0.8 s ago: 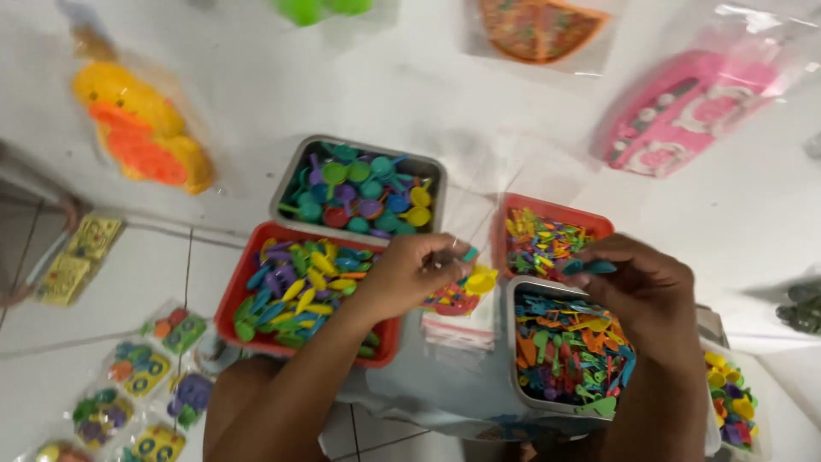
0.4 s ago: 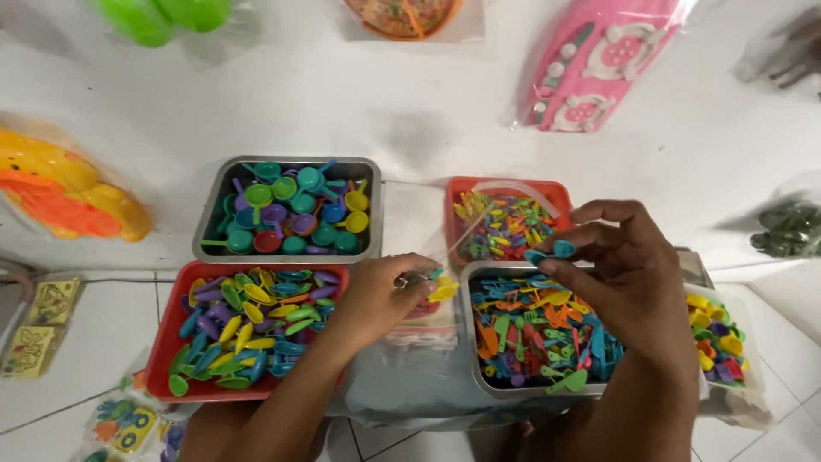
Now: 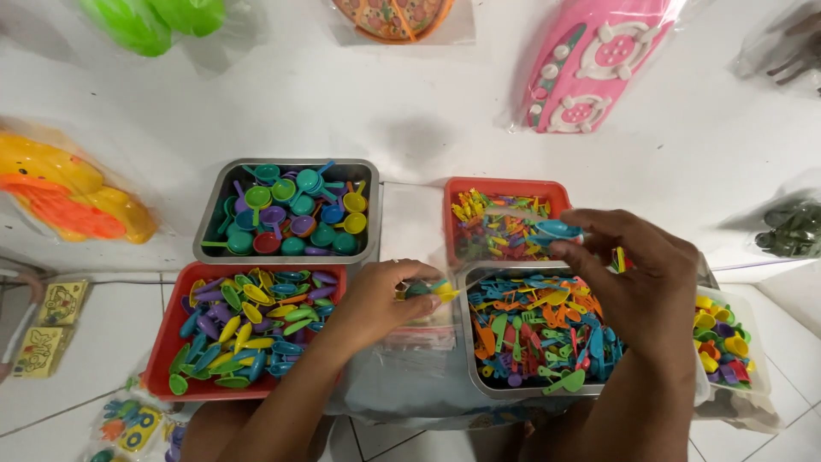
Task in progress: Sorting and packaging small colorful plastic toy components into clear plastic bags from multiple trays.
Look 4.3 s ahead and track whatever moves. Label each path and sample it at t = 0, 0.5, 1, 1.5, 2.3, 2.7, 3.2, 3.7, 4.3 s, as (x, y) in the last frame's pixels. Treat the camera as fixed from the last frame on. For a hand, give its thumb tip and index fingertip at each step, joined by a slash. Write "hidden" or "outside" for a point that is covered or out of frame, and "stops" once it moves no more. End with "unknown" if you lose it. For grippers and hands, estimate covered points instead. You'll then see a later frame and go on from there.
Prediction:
clear plastic bag of colorful toys: (467, 259) (472, 259) (463, 264) (447, 265) (438, 263) (436, 266) (434, 272) (427, 274) (425, 279)
small blue plastic toy piece: (555, 230) (545, 232) (498, 246) (446, 269) (439, 268) stops
left hand: (432, 309)/(437, 278) (437, 311)/(438, 280) (432, 311)/(439, 283) (425, 285)/(430, 265) (427, 289)/(429, 261) (426, 275)/(430, 260) (429, 292)/(433, 259) (422, 278)/(418, 268) (424, 279)/(427, 262)
right hand: (552, 250)/(569, 217) (553, 248)/(564, 223) (536, 256)/(523, 237) (523, 237)/(534, 208) (445, 279)/(445, 265) (451, 268)/(446, 263) (445, 274)/(444, 260) (447, 273)/(446, 261) (436, 285)/(434, 267)

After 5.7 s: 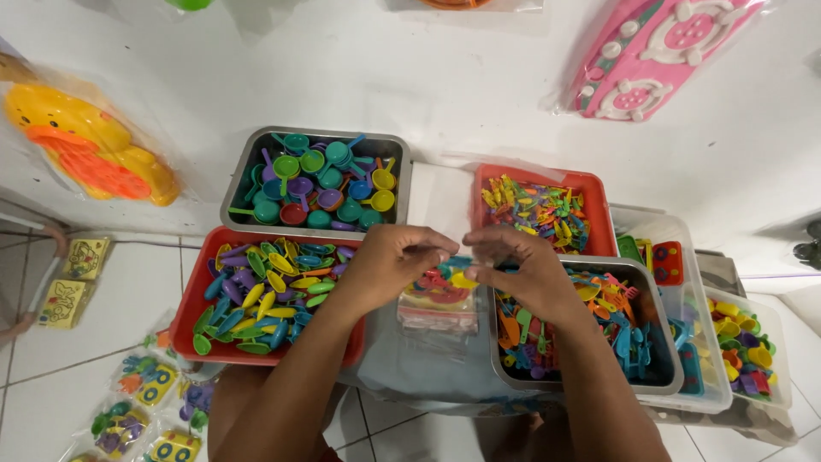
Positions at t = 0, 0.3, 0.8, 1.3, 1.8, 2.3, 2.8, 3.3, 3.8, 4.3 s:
clear plastic bag of colorful toys: (455, 261) (472, 252) (472, 250) (467, 245) (458, 247) stops
small blue plastic toy piece: (459, 263) (472, 255) (478, 248) (474, 243) (458, 248) (454, 251) (460, 249) (463, 250) (461, 247) (465, 236)
left hand: (441, 257)/(455, 249) (448, 257)/(460, 233) (444, 238)/(454, 226) (441, 235)/(445, 217) (436, 231)/(438, 220) (439, 230)/(441, 217) (427, 232)/(430, 217) (430, 254)/(432, 239) (424, 246)/(433, 234) (428, 229)/(434, 218)
right hand: (471, 273)/(467, 242) (486, 260)/(484, 245) (507, 244)/(498, 233) (511, 242)/(508, 231) (515, 240)/(511, 234) (496, 248)/(493, 238) (501, 240)/(498, 229) (494, 243)/(488, 231) (494, 248)/(490, 235) (507, 239)/(511, 230)

